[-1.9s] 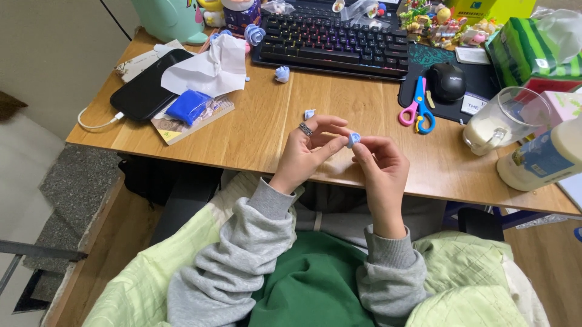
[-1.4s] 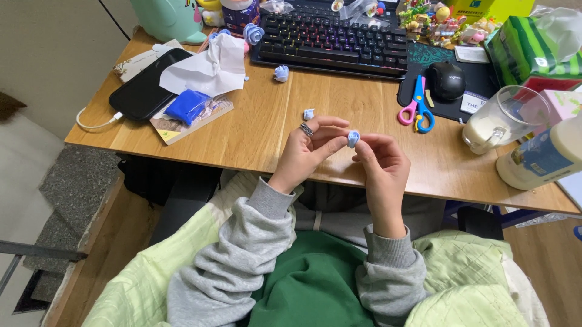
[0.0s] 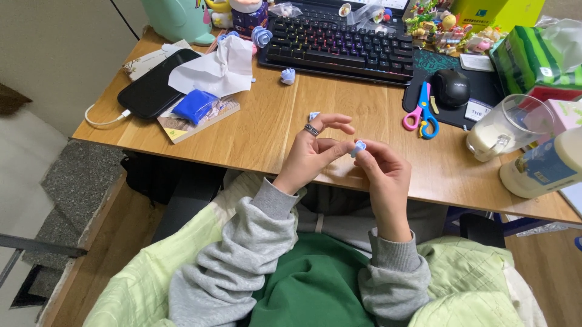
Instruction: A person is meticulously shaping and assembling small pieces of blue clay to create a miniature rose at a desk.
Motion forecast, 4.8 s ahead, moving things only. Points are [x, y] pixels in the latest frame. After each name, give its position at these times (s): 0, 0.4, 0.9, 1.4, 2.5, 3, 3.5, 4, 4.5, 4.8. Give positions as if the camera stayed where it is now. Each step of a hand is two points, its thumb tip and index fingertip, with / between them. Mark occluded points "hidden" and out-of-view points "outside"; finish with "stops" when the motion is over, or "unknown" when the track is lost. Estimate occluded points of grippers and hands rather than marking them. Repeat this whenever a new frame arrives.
light blue clay rosebud: [358, 147] [364, 146] [360, 146] [356, 147] [355, 132] stops
light blue clay lump: [313, 115] [313, 115] [313, 115] [313, 115] hidden hidden [327, 131] [342, 147] [341, 157] [344, 151]
left hand: [353, 147]/[349, 120] [361, 154]/[357, 126] [363, 157]/[358, 125] [364, 158]/[359, 124] [323, 134]/[326, 120] [315, 138]/[328, 120] [324, 137]/[338, 119] [346, 152]/[359, 135] [344, 148]/[353, 135] [351, 161]/[356, 138]
right hand: [358, 150]/[358, 138] [369, 147]/[358, 141] [378, 145]/[347, 139] [370, 150]/[346, 153] [344, 147]/[362, 117] [328, 156]/[352, 127] [355, 133]/[364, 112] [348, 147]/[345, 136] [349, 149]/[347, 143] [358, 146]/[349, 153]

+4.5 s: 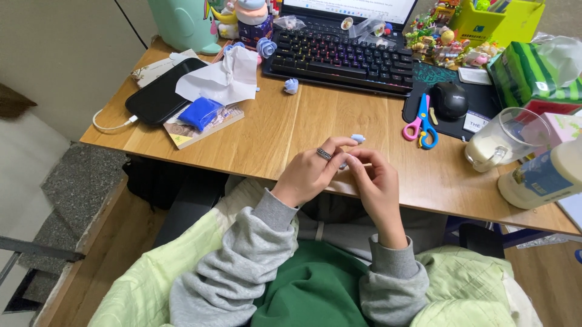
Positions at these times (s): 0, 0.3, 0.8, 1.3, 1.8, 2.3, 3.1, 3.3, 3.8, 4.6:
light blue clay lump: [342, 165] [345, 159] [340, 158] [340, 155] [331, 149] hidden hidden hidden hidden [315, 141]
tiny light blue clay petal: hidden hidden hidden hidden hidden [388, 146] [368, 156] [362, 158] [359, 158] [354, 157]
left hand: [345, 157]/[354, 144] [351, 169]/[357, 147] [347, 167]/[349, 156] [346, 161]/[353, 150] [340, 151]/[343, 148] [323, 153]/[331, 129] [320, 152]/[324, 130] [321, 153]/[325, 134] [324, 154]/[330, 130] [322, 154]/[332, 137]
right hand: [350, 157]/[348, 152] [359, 154]/[350, 162] [353, 154]/[349, 164] [349, 157]/[347, 156] [399, 149]/[395, 144] [383, 153]/[382, 139] [376, 150]/[368, 168] [352, 156]/[357, 151] [360, 154]/[354, 155] [347, 160]/[350, 149]

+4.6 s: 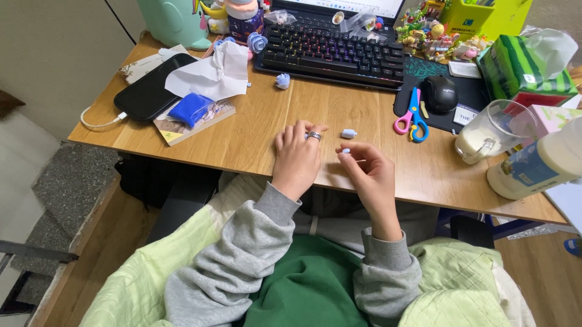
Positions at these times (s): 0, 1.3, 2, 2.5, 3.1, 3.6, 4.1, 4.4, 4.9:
light blue clay lump: [306, 135] hidden hidden hidden hidden hidden [323, 142] [319, 138] [319, 138]
tiny light blue clay petal: [346, 151] [330, 152] [328, 149] [354, 147] [354, 146] [354, 145] hidden hidden hidden
left hand: [314, 149]/[324, 131] [330, 154]/[334, 122] [326, 150]/[332, 123] [310, 141]/[325, 126] [314, 153]/[328, 136] [311, 150]/[328, 136] [323, 155]/[334, 140] [338, 161]/[344, 145] [340, 157]/[346, 148]
right hand: [339, 153]/[341, 143] [339, 153]/[339, 140] [338, 152]/[338, 154] [350, 149]/[349, 133] [364, 142]/[348, 165] [351, 147]/[345, 139] [344, 149]/[343, 154] [340, 149]/[334, 149] [344, 151]/[335, 152]

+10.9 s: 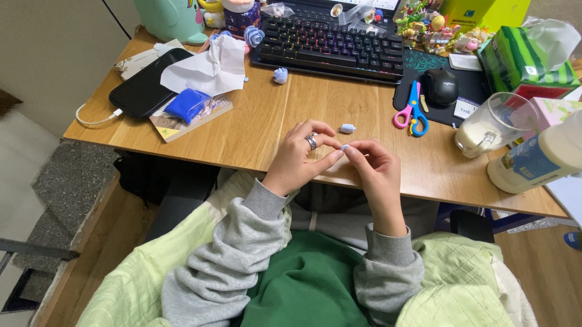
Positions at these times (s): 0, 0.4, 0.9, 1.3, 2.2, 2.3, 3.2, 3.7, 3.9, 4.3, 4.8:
tiny light blue clay petal: [345, 147] [343, 147] [344, 147] hidden hidden hidden [338, 148] [336, 138] [335, 133] hidden hidden
left hand: [341, 155]/[339, 150] [339, 154]/[340, 151] [340, 152]/[341, 150] [341, 159]/[342, 152] [341, 158]/[343, 151] [341, 158]/[343, 152] [342, 151]/[343, 144] [329, 134]/[331, 134] [329, 132]/[332, 133] [331, 135]/[332, 134] [327, 137]/[334, 123]
right hand: [346, 146]/[346, 143] [346, 147]/[345, 144] [342, 150]/[344, 141] [343, 151]/[344, 144] [345, 152]/[345, 146] [344, 152]/[344, 146] [342, 151]/[344, 146] [338, 144]/[339, 142] [336, 143]/[335, 146] [336, 144]/[333, 147] [349, 137]/[346, 139]

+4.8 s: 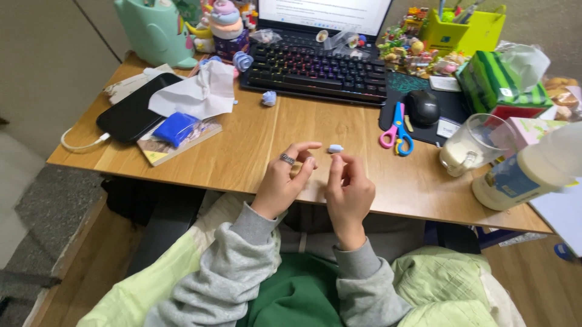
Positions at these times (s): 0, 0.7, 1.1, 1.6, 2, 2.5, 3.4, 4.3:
tiny light blue clay petal: hidden [309, 155] [312, 157] [326, 163] [328, 164] [327, 165] [326, 167] hidden
left hand: [314, 160]/[321, 147] [309, 159]/[317, 149] [307, 157]/[316, 144] [323, 170]/[322, 154] [323, 168]/[324, 167] [327, 173]/[329, 171] [325, 172]/[328, 170] [324, 175]/[326, 175]
right hand: [336, 160]/[334, 161] [322, 163]/[325, 156] [311, 167]/[316, 151] [331, 164]/[331, 157] [330, 167]/[332, 156] [329, 165]/[328, 158] [325, 163]/[328, 156] [323, 168]/[327, 163]

